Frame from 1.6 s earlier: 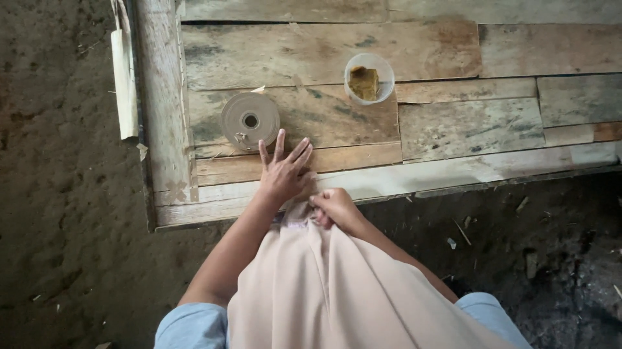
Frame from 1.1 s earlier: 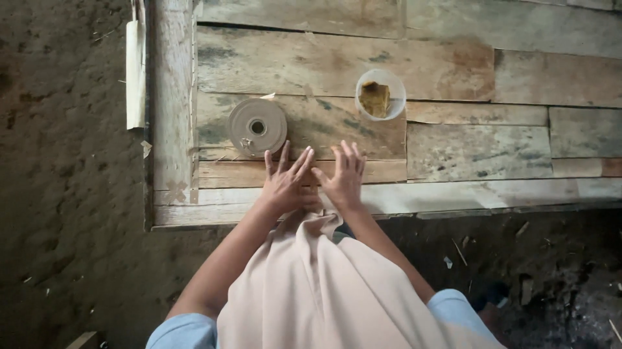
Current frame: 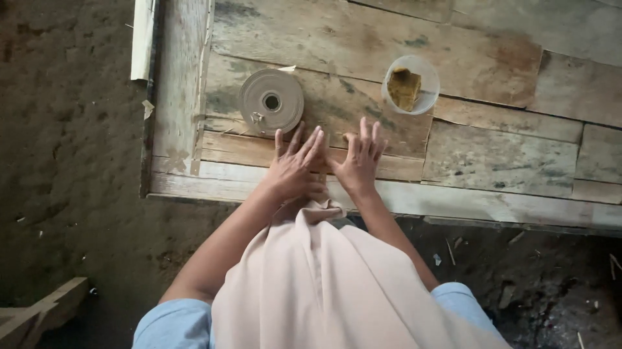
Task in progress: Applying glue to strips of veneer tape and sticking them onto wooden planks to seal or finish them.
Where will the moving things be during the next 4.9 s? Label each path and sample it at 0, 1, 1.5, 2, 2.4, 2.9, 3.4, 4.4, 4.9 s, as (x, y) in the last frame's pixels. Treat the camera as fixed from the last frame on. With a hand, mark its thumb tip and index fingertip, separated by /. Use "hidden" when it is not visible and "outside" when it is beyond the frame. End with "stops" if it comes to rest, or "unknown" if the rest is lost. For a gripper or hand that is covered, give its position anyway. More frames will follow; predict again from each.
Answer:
left hand: (321, 195)/(322, 135) (256, 143)/(232, 120) (262, 144)/(236, 118) stops
right hand: (325, 155)/(346, 139) (303, 130)/(314, 106) (305, 106)/(319, 82) (315, 85)/(327, 62) (317, 89)/(323, 67) (318, 101)/(324, 82) (313, 127)/(323, 106) (326, 86)/(347, 61) (311, 82)/(328, 54)

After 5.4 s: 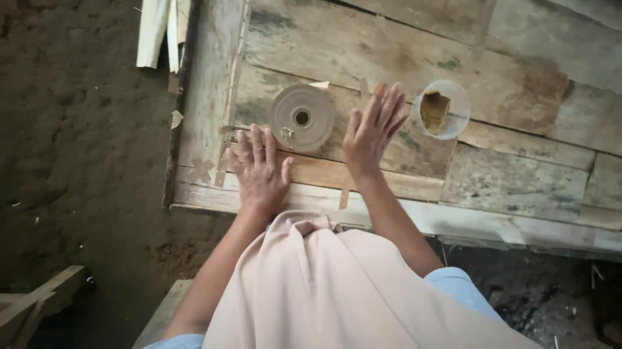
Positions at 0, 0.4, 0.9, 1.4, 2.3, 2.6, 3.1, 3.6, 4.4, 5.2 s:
left hand: (291, 161)/(268, 132) (293, 162)/(269, 133) (291, 162)/(267, 133) (201, 113)/(175, 80) (243, 75)/(229, 42) (233, 122)/(215, 99) (245, 129)/(231, 101) (250, 107)/(237, 74) (257, 79)/(245, 44) (270, 46)/(257, 7)
right hand: (356, 110)/(381, 85) (335, 148)/(355, 125) (329, 159)/(341, 137) (331, 160)/(341, 139) (326, 158)/(338, 136) (327, 160)/(340, 139) (325, 157)/(339, 135) stops

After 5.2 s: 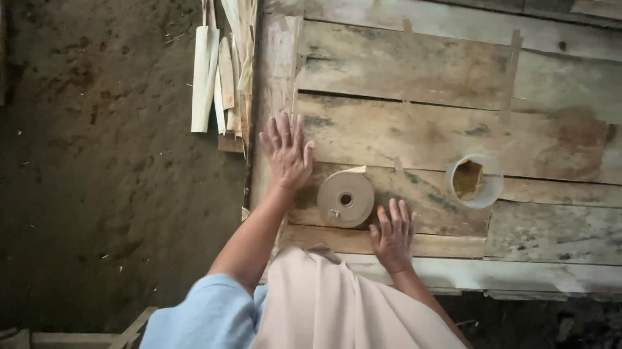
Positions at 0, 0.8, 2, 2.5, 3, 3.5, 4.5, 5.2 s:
left hand: (313, 143)/(301, 116) (305, 108)/(287, 81) (329, 54)/(322, 22) (332, 25)/outside (328, 16)/outside outside (329, 146)/(335, 123) (329, 206)/(316, 189)
right hand: (371, 226)/(379, 207) (372, 227)/(379, 210) (313, 174)/(317, 151) (313, 175)/(316, 154) (315, 176)/(317, 153) (314, 175)/(318, 153) (335, 170)/(339, 152) (360, 201)/(371, 188)

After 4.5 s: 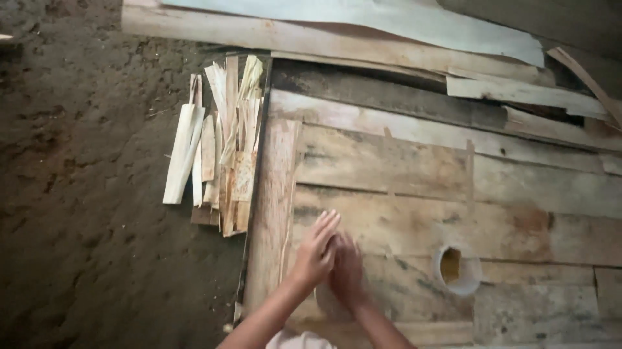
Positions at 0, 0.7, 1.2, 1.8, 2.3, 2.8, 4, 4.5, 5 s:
roll of brown veneer tape: (337, 294) (341, 288) (364, 331) outside outside outside outside outside outside
long strip of brown veneer tape: hidden hidden hidden hidden hidden hidden hidden (427, 331) outside
left hand: (334, 238)/(339, 217) (327, 294)/(313, 275) (370, 335)/(358, 322) outside outside outside outside outside outside
right hand: (331, 254)/(335, 237) (356, 287)/(366, 273) (387, 317)/(378, 297) (423, 319)/(417, 327) (446, 322)/(420, 340) outside outside (450, 308)/(451, 295) outside

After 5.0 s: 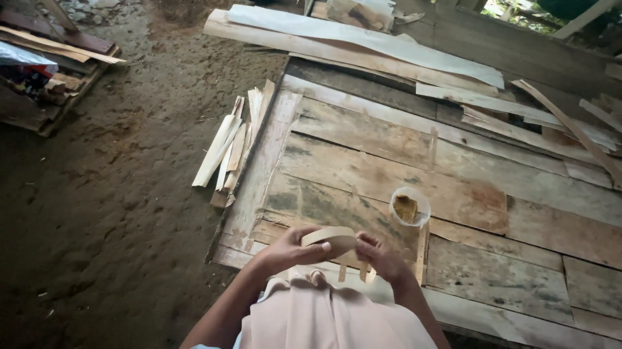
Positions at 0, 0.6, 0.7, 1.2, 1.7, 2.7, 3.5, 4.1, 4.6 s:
roll of brown veneer tape: (328, 241) (332, 241) (337, 243) (329, 233) (328, 226) (329, 228) (322, 225) (335, 225) (327, 216)
long strip of brown veneer tape: (367, 269) (389, 271) (388, 272) (380, 268) (374, 261) (380, 256) (386, 266) (403, 260) (392, 254)
left hand: (338, 249)/(341, 237) (334, 251)/(339, 233) (340, 252)/(346, 235) (333, 243)/(339, 221) (332, 233)/(338, 214) (329, 239)/(336, 219) (322, 237)/(328, 216) (336, 233)/(344, 213) (329, 222)/(334, 204)
right hand: (355, 241)/(352, 243) (397, 240)/(397, 231) (380, 227)/(375, 217) (363, 230)/(363, 228) (376, 220)/(374, 213) (379, 226)/(384, 216) (371, 224)/(372, 229) (355, 216)/(338, 225) (377, 235)/(379, 234)

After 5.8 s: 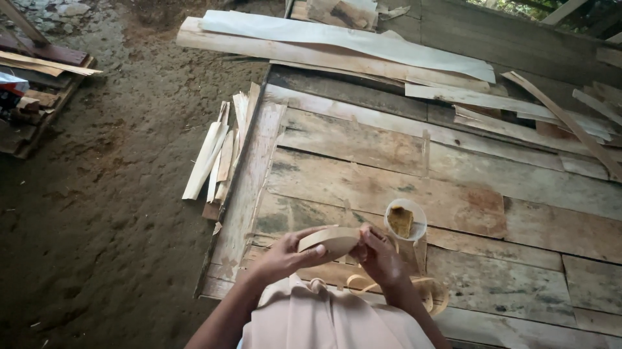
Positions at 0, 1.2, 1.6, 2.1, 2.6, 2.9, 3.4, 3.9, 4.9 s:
roll of brown veneer tape: (328, 242) (294, 211) stops
long strip of brown veneer tape: (403, 286) (391, 278) (418, 260) (432, 265) (406, 266) (443, 251) (408, 214) (410, 211) (445, 256)
clear plastic cup with yellow sponge: (405, 220) (405, 220) (405, 220) (405, 220) (405, 220) (405, 220) (405, 220) (405, 220) (423, 219)
left hand: (330, 249)/(337, 230) (368, 260)/(373, 227) (362, 267)/(365, 263) (355, 280)/(358, 281) (402, 271)/(403, 267) (386, 259)/(387, 264) (392, 231)/(391, 238) (393, 228)/(392, 236) (432, 219)/(440, 224)
right hand: (362, 228)/(361, 240) (377, 241)/(376, 232) (477, 252)/(482, 249) (518, 251)/(526, 251) (422, 264)/(430, 258) (509, 245)/(518, 250) (447, 218)/(457, 207) (390, 244)/(389, 221) (405, 235)/(409, 218)

